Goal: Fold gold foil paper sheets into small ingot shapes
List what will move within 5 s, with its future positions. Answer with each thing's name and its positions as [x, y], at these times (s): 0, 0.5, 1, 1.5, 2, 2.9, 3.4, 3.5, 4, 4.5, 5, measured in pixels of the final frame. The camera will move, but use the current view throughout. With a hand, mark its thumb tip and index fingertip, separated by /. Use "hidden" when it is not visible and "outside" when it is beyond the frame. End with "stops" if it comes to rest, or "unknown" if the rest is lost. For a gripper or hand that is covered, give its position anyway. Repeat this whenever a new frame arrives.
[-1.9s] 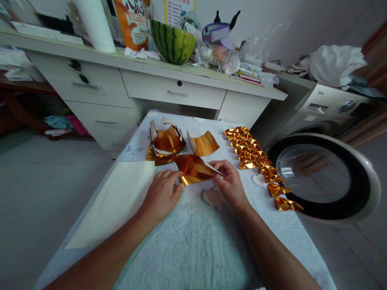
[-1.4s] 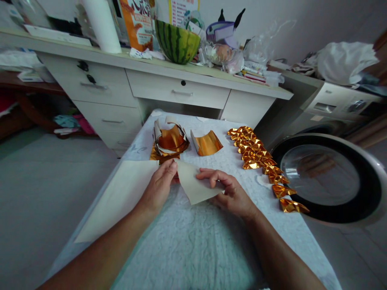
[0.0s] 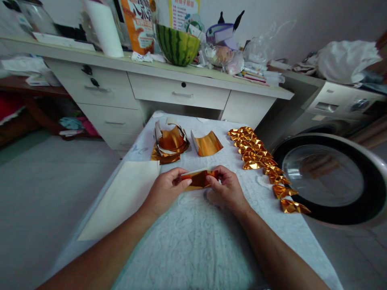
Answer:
gold foil paper sheet: [198, 180] [198, 180] [199, 180] [198, 182] [198, 182] [198, 184] [197, 187] [198, 186] [197, 184] [196, 187] [196, 187]
left hand: [192, 180]/[191, 176] [190, 176]/[191, 178] [190, 176]/[191, 177] [189, 175]/[191, 175] [189, 176]/[191, 176] [188, 176]/[190, 179] [186, 181]/[186, 184] [187, 181]/[186, 184] [186, 179]/[185, 183] [184, 181]/[184, 185] [186, 183]/[191, 185]
right hand: [208, 177]/[213, 181] [207, 177]/[212, 181] [207, 177]/[212, 182] [208, 178]/[212, 181] [207, 178]/[212, 181] [208, 177]/[212, 168] [209, 179]/[211, 170] [211, 179]/[211, 170] [212, 177]/[212, 168] [210, 181]/[208, 170] [211, 180]/[208, 175]

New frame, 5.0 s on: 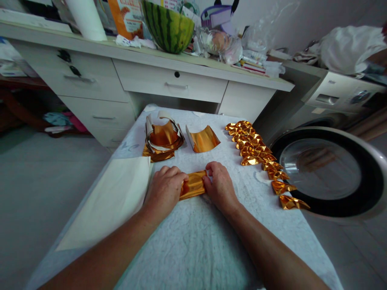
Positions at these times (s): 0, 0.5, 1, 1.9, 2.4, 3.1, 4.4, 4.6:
left hand: [182, 180]/[187, 183] [187, 186]/[187, 182] [185, 193]/[188, 181] [179, 199]/[189, 181] [179, 199]/[189, 181] [178, 198]/[190, 182] [189, 201]/[192, 194] [187, 198]/[189, 195]
right hand: [208, 176]/[204, 171] [204, 180]/[198, 181] [192, 187]/[198, 181] [181, 195]/[197, 183] [193, 195]/[204, 174] [210, 190]/[213, 166] [200, 195]/[200, 189] [200, 194]/[199, 191]

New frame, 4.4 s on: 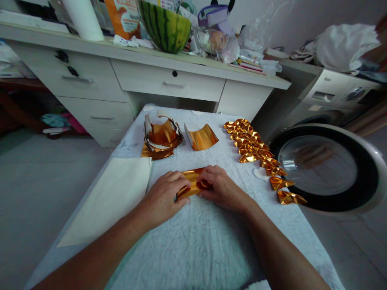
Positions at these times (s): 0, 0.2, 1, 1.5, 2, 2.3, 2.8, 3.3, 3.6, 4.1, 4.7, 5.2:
left hand: [188, 198]/[191, 191] [187, 195]/[189, 192] [185, 189]/[186, 193] [184, 183]/[184, 191] [183, 182]/[181, 187] [182, 182]/[179, 187] [182, 184]/[178, 188] [182, 183]/[177, 187] [179, 183]/[179, 184] [174, 188]/[180, 186] [177, 186]/[179, 185] [178, 185]/[179, 184]
right hand: [200, 192]/[199, 187] [199, 191]/[199, 188] [204, 184]/[202, 188] [206, 179]/[205, 184] [204, 179]/[206, 183] [203, 179]/[206, 182] [203, 179]/[207, 182] [204, 179]/[206, 182] [205, 179]/[200, 181] [189, 183]/[196, 184] [182, 184]/[195, 181] [183, 184]/[193, 176]

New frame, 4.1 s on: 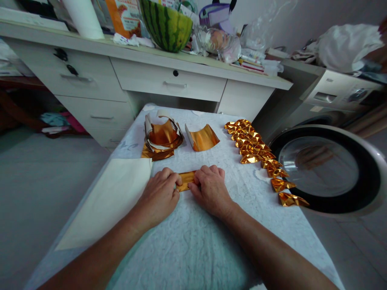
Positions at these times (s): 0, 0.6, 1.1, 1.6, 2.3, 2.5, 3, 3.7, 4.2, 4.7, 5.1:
left hand: [174, 189]/[180, 187] [178, 187]/[180, 186] [178, 186]/[179, 185] [178, 185]/[178, 185] [177, 186]/[177, 180] [177, 186]/[177, 179] [177, 186]/[178, 188] [184, 187]/[185, 186] [182, 186]/[183, 168] [184, 183]/[183, 183] [183, 177]/[181, 176]
right hand: [190, 184]/[197, 185] [182, 185]/[195, 182] [183, 185]/[193, 177] [184, 185]/[193, 178] [203, 182]/[206, 163] [207, 181]/[208, 161] [215, 178]/[211, 166] [201, 185]/[200, 183] [203, 184]/[203, 173] [204, 180]/[205, 182] [204, 181]/[206, 183]

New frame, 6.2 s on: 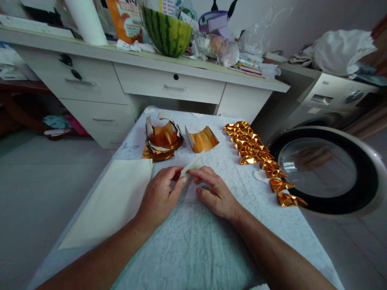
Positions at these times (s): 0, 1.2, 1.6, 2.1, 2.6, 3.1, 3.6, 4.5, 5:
gold foil paper sheet: [191, 168] [191, 183] [191, 188] [195, 189] [193, 189] [194, 186] [194, 181] stops
left hand: [185, 178]/[185, 173] [179, 184]/[182, 183] [179, 186]/[187, 182] [185, 192]/[197, 188] [195, 212]/[197, 186] [194, 205]/[197, 188] [188, 184]/[188, 191] stops
right hand: [197, 191]/[187, 176] [204, 177]/[205, 172] [203, 181]/[201, 183] [211, 182]/[199, 183] [206, 195]/[200, 192] [205, 185]/[205, 188] [207, 181]/[206, 185] [205, 182]/[205, 178] [204, 181]/[202, 178]

